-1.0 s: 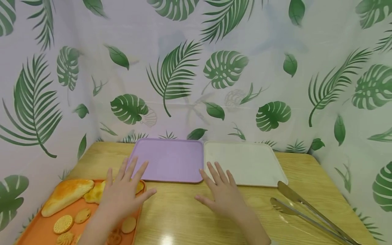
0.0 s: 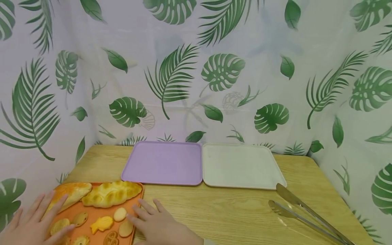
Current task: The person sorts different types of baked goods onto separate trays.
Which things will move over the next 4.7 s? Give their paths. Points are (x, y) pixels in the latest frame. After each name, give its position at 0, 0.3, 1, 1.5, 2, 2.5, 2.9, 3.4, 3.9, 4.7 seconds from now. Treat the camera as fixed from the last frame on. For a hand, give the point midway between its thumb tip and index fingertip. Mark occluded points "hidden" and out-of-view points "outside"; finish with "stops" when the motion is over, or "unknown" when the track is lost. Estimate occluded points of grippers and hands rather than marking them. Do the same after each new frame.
orange tray: (88, 218) (87, 218) (103, 219) (120, 221) (143, 222) (166, 223) (187, 221) (204, 221) stops
left hand: (89, 199) (82, 198) (82, 201) (87, 210) (109, 213) (131, 214) (150, 212) (164, 214) stops
right hand: (140, 221) (142, 222) (160, 227) (175, 228) (198, 229) (222, 228) (239, 224) (253, 223) (268, 201) (303, 205)

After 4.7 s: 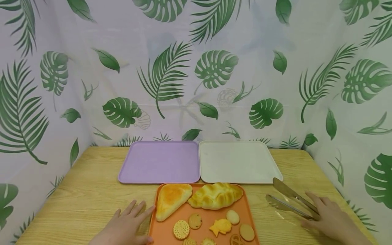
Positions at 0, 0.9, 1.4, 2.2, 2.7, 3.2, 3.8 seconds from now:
metal tongs: (303, 208) (305, 202) (292, 192) (264, 190) (259, 189) (255, 180) (234, 156)
long ridged bread roll: (216, 195) (216, 195) (216, 195) (216, 195) (216, 196) (213, 188) (192, 163)
right hand: (299, 198) (304, 197) (290, 189) (261, 186) (258, 186) (259, 177) (237, 155)

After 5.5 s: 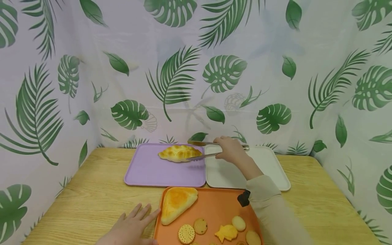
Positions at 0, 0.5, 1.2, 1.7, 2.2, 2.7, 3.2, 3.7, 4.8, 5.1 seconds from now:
metal tongs: (213, 149) (220, 162) (215, 184) (213, 187) (214, 184) (206, 167) (188, 161) (182, 164) (222, 163) (247, 177)
triangular bread: (178, 202) (178, 202) (178, 202) (178, 203) (178, 199) (170, 177) (155, 169) stops
right hand: (219, 148) (225, 160) (223, 179) (220, 183) (222, 178) (214, 165) (197, 159) (192, 160) (228, 162) (248, 175)

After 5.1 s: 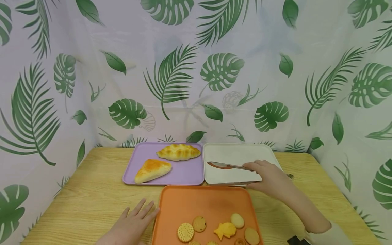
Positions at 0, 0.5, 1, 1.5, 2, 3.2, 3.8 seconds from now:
metal tongs: (245, 175) (273, 204) (274, 213) (268, 207) (267, 209) (284, 161) (283, 154)
small pale round cookie: (238, 220) (238, 220) (238, 220) (236, 212) (236, 211) (255, 158) (259, 150)
right hand: (246, 173) (272, 199) (271, 208) (265, 202) (265, 204) (281, 160) (281, 152)

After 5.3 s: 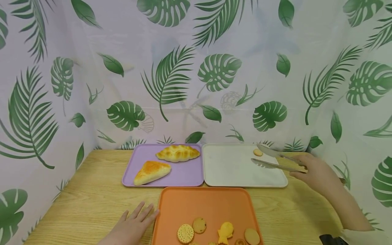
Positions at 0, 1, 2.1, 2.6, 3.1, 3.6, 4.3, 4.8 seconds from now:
metal tongs: (289, 163) (292, 221) (279, 217) (277, 216) (283, 197) (292, 172) (289, 169) (289, 167)
plain tan round cookie: (252, 237) (252, 237) (248, 224) (246, 221) (249, 200) (261, 172) (262, 168) (263, 167)
right hand: (288, 163) (288, 216) (276, 212) (275, 211) (279, 194) (288, 172) (287, 168) (287, 166)

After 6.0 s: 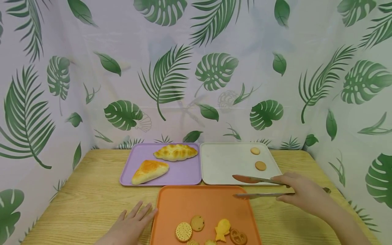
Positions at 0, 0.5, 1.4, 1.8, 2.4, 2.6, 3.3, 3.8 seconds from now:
metal tongs: (277, 188) (261, 207) (252, 206) (250, 210) (251, 206) (255, 199) (268, 164) (268, 153)
yellow fish-shaped cookie: (222, 229) (222, 229) (220, 219) (220, 219) (221, 215) (224, 206) (240, 165) (244, 153)
right hand: (273, 184) (259, 201) (250, 202) (250, 204) (250, 202) (254, 195) (268, 162) (267, 152)

